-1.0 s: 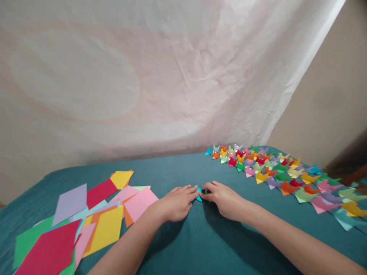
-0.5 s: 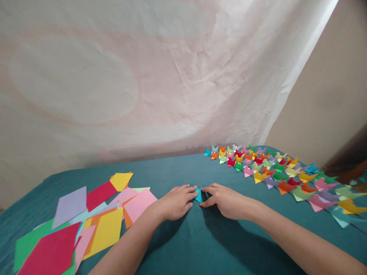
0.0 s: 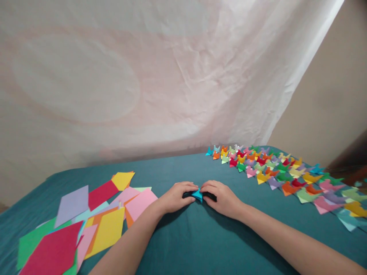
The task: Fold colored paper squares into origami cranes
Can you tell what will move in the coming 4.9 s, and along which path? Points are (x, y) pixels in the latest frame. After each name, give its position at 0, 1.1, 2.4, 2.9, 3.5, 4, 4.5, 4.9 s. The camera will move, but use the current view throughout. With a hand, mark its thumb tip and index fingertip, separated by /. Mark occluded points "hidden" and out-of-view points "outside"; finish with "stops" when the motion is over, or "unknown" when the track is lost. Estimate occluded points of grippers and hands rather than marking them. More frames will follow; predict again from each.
left hand: (195, 201)/(202, 191) (192, 186)/(198, 188) (198, 191)/(197, 190) (198, 192)/(197, 190) (194, 192)/(196, 189) stops
right hand: (207, 197)/(200, 195) (198, 188)/(199, 190) (199, 188)/(199, 191) (199, 188)/(198, 189) (197, 191)/(197, 189) (197, 188)/(196, 189) stops

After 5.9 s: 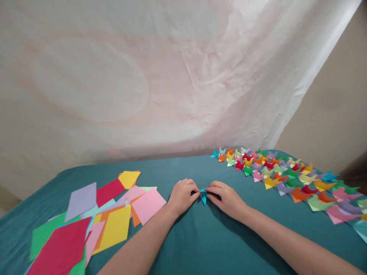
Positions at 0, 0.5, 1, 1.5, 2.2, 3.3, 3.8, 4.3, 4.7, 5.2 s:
left hand: (200, 194)/(200, 196) (199, 195)/(201, 196) (195, 193)/(201, 193) (194, 195)/(201, 194) (192, 193)/(201, 195) (193, 193)/(204, 193) (194, 194)/(204, 194) (195, 194)/(204, 194) (199, 205)/(207, 199) (192, 208)/(208, 205)
right hand: (209, 195)/(203, 192) (208, 193)/(203, 194) (208, 193)/(204, 194) (209, 194)/(204, 195) (210, 197)/(200, 195) (214, 202)/(200, 196) (220, 210)/(201, 202) (225, 213)/(203, 207) (223, 214)/(203, 207) (222, 199)/(207, 206)

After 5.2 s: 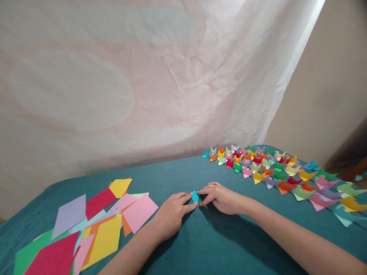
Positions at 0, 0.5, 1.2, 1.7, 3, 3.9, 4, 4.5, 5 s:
left hand: (183, 211)/(200, 206) (183, 209)/(197, 201) (186, 209)/(197, 204) (186, 209)/(197, 206) (185, 208)/(196, 199) stops
right hand: (213, 199)/(199, 208) (207, 193)/(198, 197) (208, 198)/(193, 194) (205, 199)/(192, 195) (207, 197)/(196, 201) (209, 198)/(196, 196) stops

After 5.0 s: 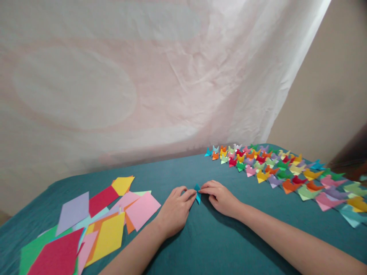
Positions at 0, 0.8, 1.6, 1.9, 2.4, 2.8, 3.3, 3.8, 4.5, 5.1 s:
left hand: (190, 205)/(200, 197) (188, 206)/(199, 195) (189, 206)/(199, 195) (188, 206)/(199, 194) (192, 201)/(199, 194) (192, 202)/(199, 194) (193, 202)/(199, 194) (192, 204)/(200, 196) (187, 212)/(203, 204) (186, 211)/(203, 206)
right hand: (211, 195)/(198, 194) (208, 195)/(198, 194) (207, 196)/(198, 196) (207, 196)/(197, 195) (205, 197)/(196, 193) (204, 194)/(195, 191) (204, 190)/(195, 188) (208, 187)/(195, 182) (212, 198)/(197, 193) (208, 200)/(197, 195)

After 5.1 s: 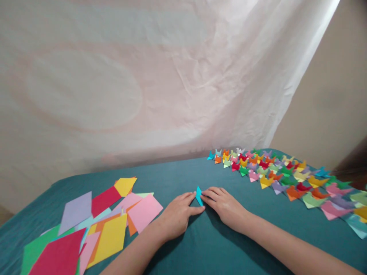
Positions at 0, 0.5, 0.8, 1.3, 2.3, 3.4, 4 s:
left hand: (189, 215)/(206, 210) (192, 204)/(197, 196) (195, 207)/(199, 196) (197, 210)/(201, 196) (197, 207)/(201, 198) (197, 203)/(202, 196) (196, 203)/(201, 197)

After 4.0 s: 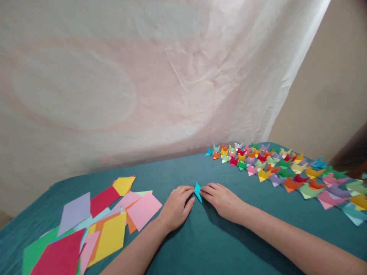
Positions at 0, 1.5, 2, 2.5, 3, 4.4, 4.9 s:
left hand: (195, 199)/(199, 193) (197, 200)/(201, 191) (198, 203)/(202, 191) (200, 206)/(202, 192) (201, 210)/(203, 192) (206, 221)/(204, 197) (206, 220)/(204, 197)
right hand: (209, 200)/(199, 196) (208, 199)/(200, 196) (209, 199)/(199, 195) (209, 199)/(198, 195) (212, 196)/(198, 194) (209, 187)/(199, 187) (201, 183)/(193, 181)

